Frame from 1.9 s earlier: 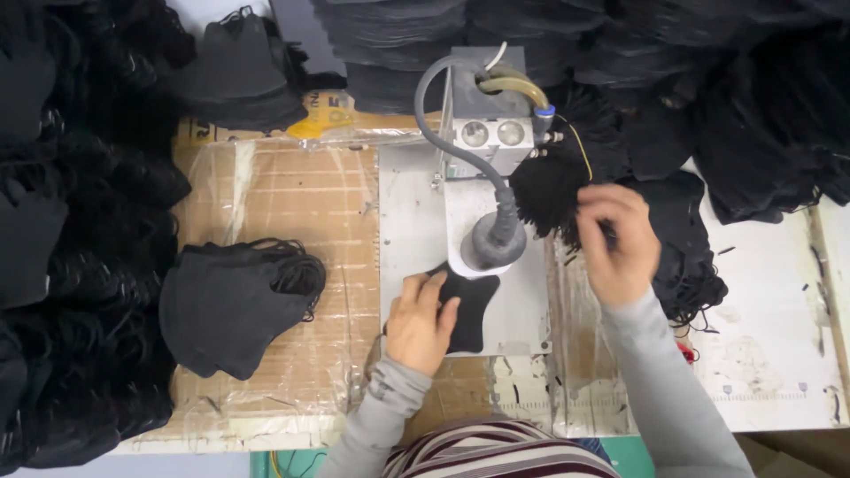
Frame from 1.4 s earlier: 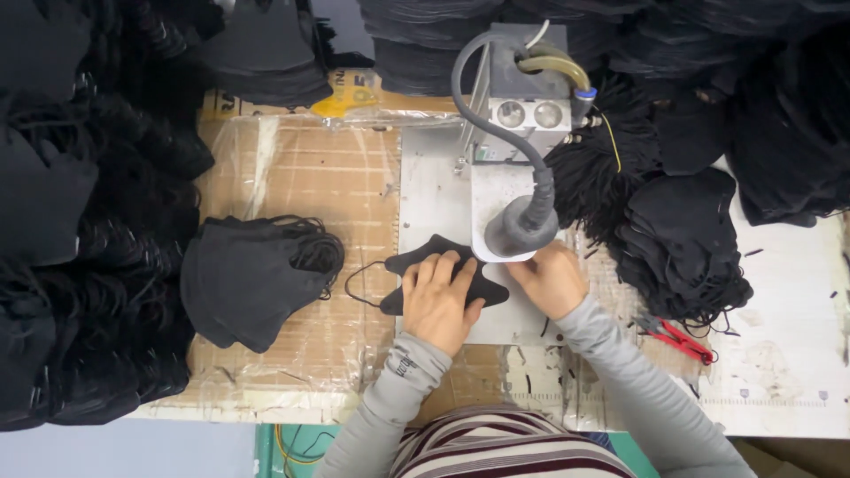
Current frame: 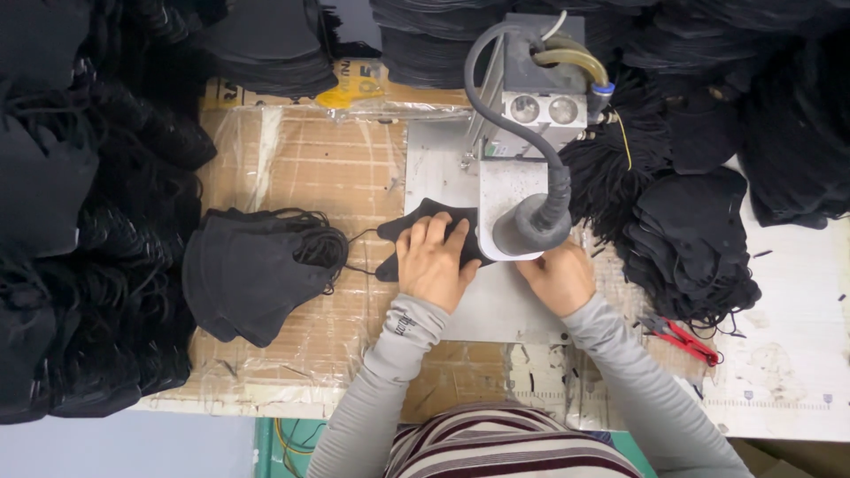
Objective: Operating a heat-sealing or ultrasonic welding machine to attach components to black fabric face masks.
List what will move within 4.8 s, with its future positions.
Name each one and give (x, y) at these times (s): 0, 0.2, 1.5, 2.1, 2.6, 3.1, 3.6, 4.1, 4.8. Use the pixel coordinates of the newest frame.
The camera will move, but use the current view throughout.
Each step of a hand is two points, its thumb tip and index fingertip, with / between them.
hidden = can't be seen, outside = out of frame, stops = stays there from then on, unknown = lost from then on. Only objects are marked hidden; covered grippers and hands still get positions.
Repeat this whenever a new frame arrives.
black fabric face mask: (438, 239) (439, 236) (264, 277) stops
black fabric face mask: (693, 219) (693, 219) (690, 207) (543, 338) (512, 326) (486, 296) (453, 271) (447, 265) (439, 247)
left hand: (475, 265)/(464, 222) (475, 262)/(464, 218) (268, 287)/(220, 255) (551, 378)/(537, 305) (461, 312)/(463, 303) (475, 340)/(471, 308) (471, 291)/(476, 252) (483, 298)/(467, 242) (481, 274)/(461, 223)
right hand: (518, 255)/(526, 243) (510, 252)/(515, 232) (665, 245)/(687, 228) (552, 347)/(557, 337) (581, 317)/(581, 317) (576, 251)/(573, 237) (569, 235)/(567, 230) (497, 249)/(503, 232) (549, 286)/(535, 282)

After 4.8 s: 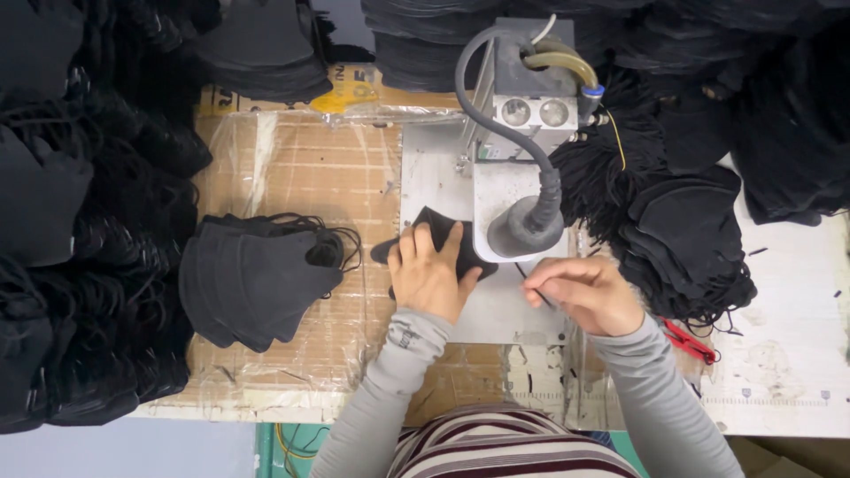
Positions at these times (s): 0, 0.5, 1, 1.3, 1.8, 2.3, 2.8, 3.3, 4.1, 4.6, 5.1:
black fabric face mask: (436, 247) (434, 233) (435, 225) (448, 240) (244, 279) (252, 280) stops
black fabric face mask: (684, 216) (684, 216) (684, 216) (684, 216) (687, 208) (679, 203) (544, 326) (520, 322) (511, 336) (520, 326) (484, 303)
left hand: (478, 273)/(458, 223) (478, 260)/(456, 211) (475, 255)/(456, 205) (467, 265)/(458, 222) (289, 278)/(280, 246) (254, 292)/(206, 270) (532, 353)/(521, 339) (483, 323)/(481, 290) (463, 334)/(459, 289) (459, 342)/(461, 336) (485, 343)/(476, 294)
right hand: (546, 284)/(532, 280) (498, 254)/(503, 233) (501, 246)/(505, 230) (521, 257)/(521, 238) (661, 251)/(698, 238) (676, 241)/(682, 232) (550, 350)/(554, 347) (587, 332)/(577, 312) (556, 361)/(553, 341) (576, 335)/(573, 325) (579, 204)/(576, 198)

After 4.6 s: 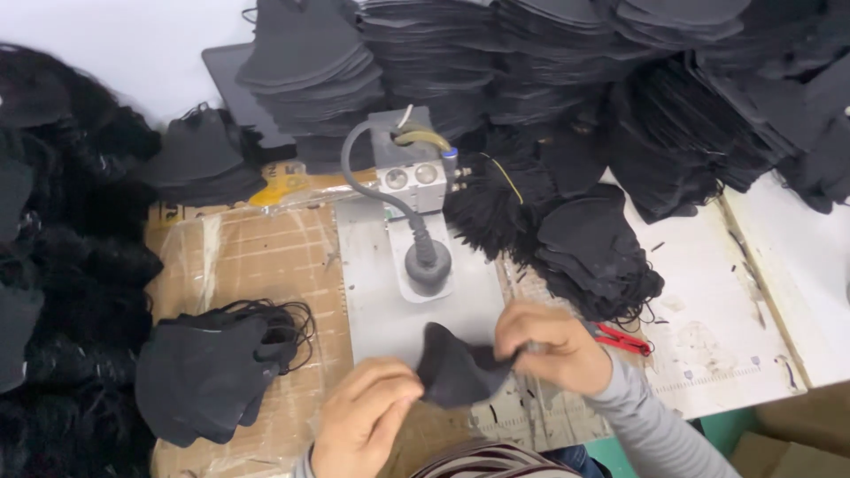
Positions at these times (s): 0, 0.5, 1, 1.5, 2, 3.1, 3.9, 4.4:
black fabric face mask: (462, 368) (438, 353) (406, 325) (396, 321) (384, 300) (381, 291) (197, 382) (212, 377)
black fabric face mask: (587, 234) (587, 234) (587, 234) (587, 234) (587, 234) (587, 234) (596, 224) (468, 362)
black elastic ear loop: hidden hidden (483, 297) (481, 311) (480, 327) hidden hidden hidden
left hand: (417, 396)/(418, 389) (448, 391)/(431, 346) (442, 348)/(425, 306) (438, 346)/(417, 304) (422, 324)/(402, 285) (422, 313)/(394, 273) (212, 397)/(182, 364) (473, 403)/(459, 383)
right hand: (513, 366)/(507, 357) (502, 246)/(497, 242) (463, 303)/(459, 288) (445, 297)/(447, 280) (487, 322)/(469, 317) (454, 299)/(452, 283) (599, 256)/(609, 253) (492, 397)/(495, 383)

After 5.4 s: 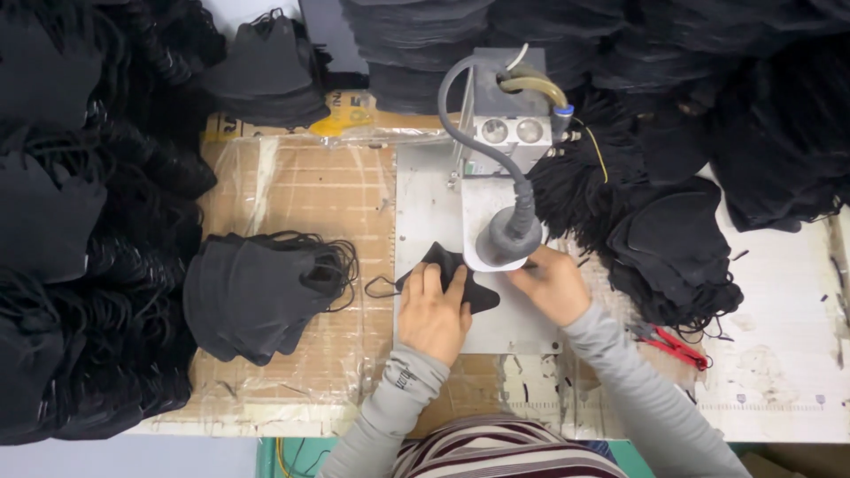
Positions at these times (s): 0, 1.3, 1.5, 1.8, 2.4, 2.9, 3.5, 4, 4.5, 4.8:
black fabric face mask: (445, 281) (437, 249) (436, 248) (437, 246) (435, 279) (272, 297) stops
black fabric face mask: (675, 228) (675, 228) (675, 228) (675, 228) (676, 227) (668, 233) (522, 310) (453, 286) (443, 278) (441, 277)
black elastic ear loop: (530, 267) hidden hidden hidden (483, 312) hidden hidden hidden hidden hidden
left hand: (468, 308)/(462, 267) (469, 282)/(452, 236) (467, 281)/(450, 235) (467, 278)/(450, 233) (430, 288)/(427, 271) (263, 306)/(216, 274) (478, 334)/(485, 318) (483, 310)/(464, 285) (476, 311)/(469, 268) (474, 310)/(467, 267)
right hand: (510, 274)/(507, 260) (505, 274)/(506, 258) (497, 267)/(499, 249) (492, 264)/(493, 252) (650, 270)/(680, 246) (651, 264)/(670, 245) (554, 335)/(563, 325) (562, 221)/(561, 215) (493, 263)/(496, 245) (488, 263)/(495, 247)

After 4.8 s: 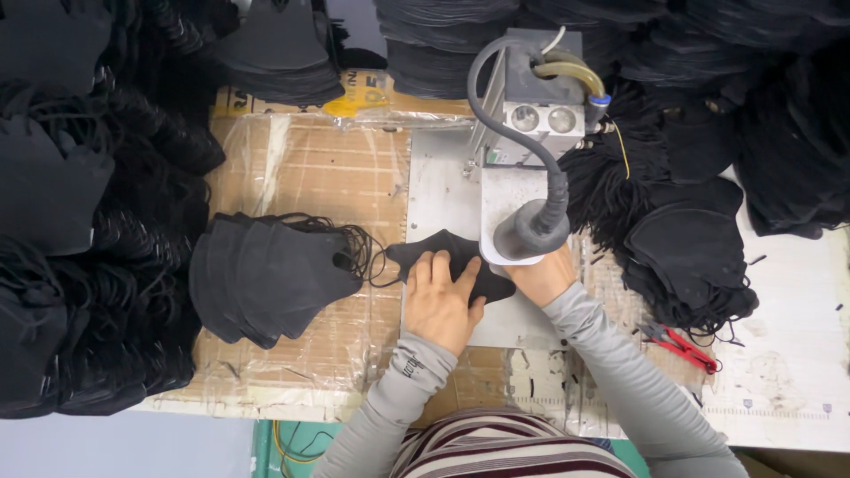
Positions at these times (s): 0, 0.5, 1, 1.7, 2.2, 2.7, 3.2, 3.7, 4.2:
black fabric face mask: (449, 267) (437, 240) (436, 237) (436, 235) (402, 273) (267, 271) (275, 276) stops
black fabric face mask: (684, 242) (684, 242) (684, 242) (684, 242) (672, 241) (676, 235) (537, 320) (471, 291) (453, 270)
black elastic ear loop: hidden (537, 286) hidden hidden (479, 287) hidden hidden hidden hidden
left hand: (481, 301)/(475, 257) (471, 271)/(464, 230) (470, 269)/(462, 227) (474, 267)/(465, 224) (374, 289)/(365, 245) (276, 284)/(245, 244) (484, 336)/(489, 327) (496, 322)/(481, 281) (487, 303)/(476, 257)
right hand: (496, 255)/(504, 238) (544, 285)/(529, 280) (513, 261)/(513, 244) (509, 257)/(512, 242) (650, 273)/(685, 243) (695, 262)/(710, 260) (581, 337)/(587, 324) (581, 204)/(578, 196) (509, 259)/(510, 244)

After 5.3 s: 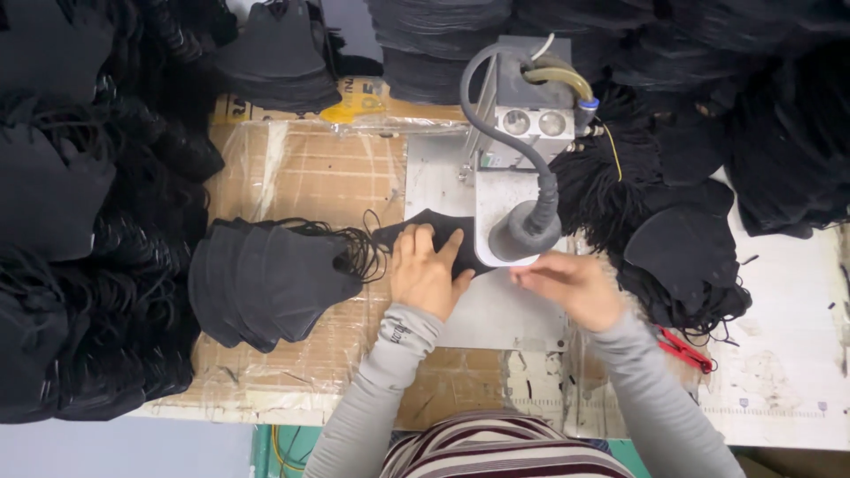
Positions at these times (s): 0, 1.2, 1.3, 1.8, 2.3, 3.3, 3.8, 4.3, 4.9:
black fabric face mask: (436, 244) (436, 253) (446, 267) (440, 276) (463, 320) (265, 286) stops
black fabric face mask: (679, 247) (679, 247) (669, 239) (678, 232) (680, 222) (502, 317) (520, 296) (480, 301) (441, 275)
left hand: (469, 274)/(458, 229) (452, 273)/(433, 224) (433, 281)/(439, 237) (375, 273)/(367, 247) (442, 336)/(454, 307) (465, 343)/(481, 331) (476, 317)/(483, 307) (454, 343)/(458, 327) (469, 301)/(470, 263)
right hand: (525, 284)/(515, 272) (627, 257)/(657, 233) (643, 272)/(680, 233) (667, 261)/(673, 253) (672, 255)/(679, 253) (559, 291)/(567, 282) (513, 372)/(526, 293) (558, 256)/(544, 243) (566, 237)/(561, 230)

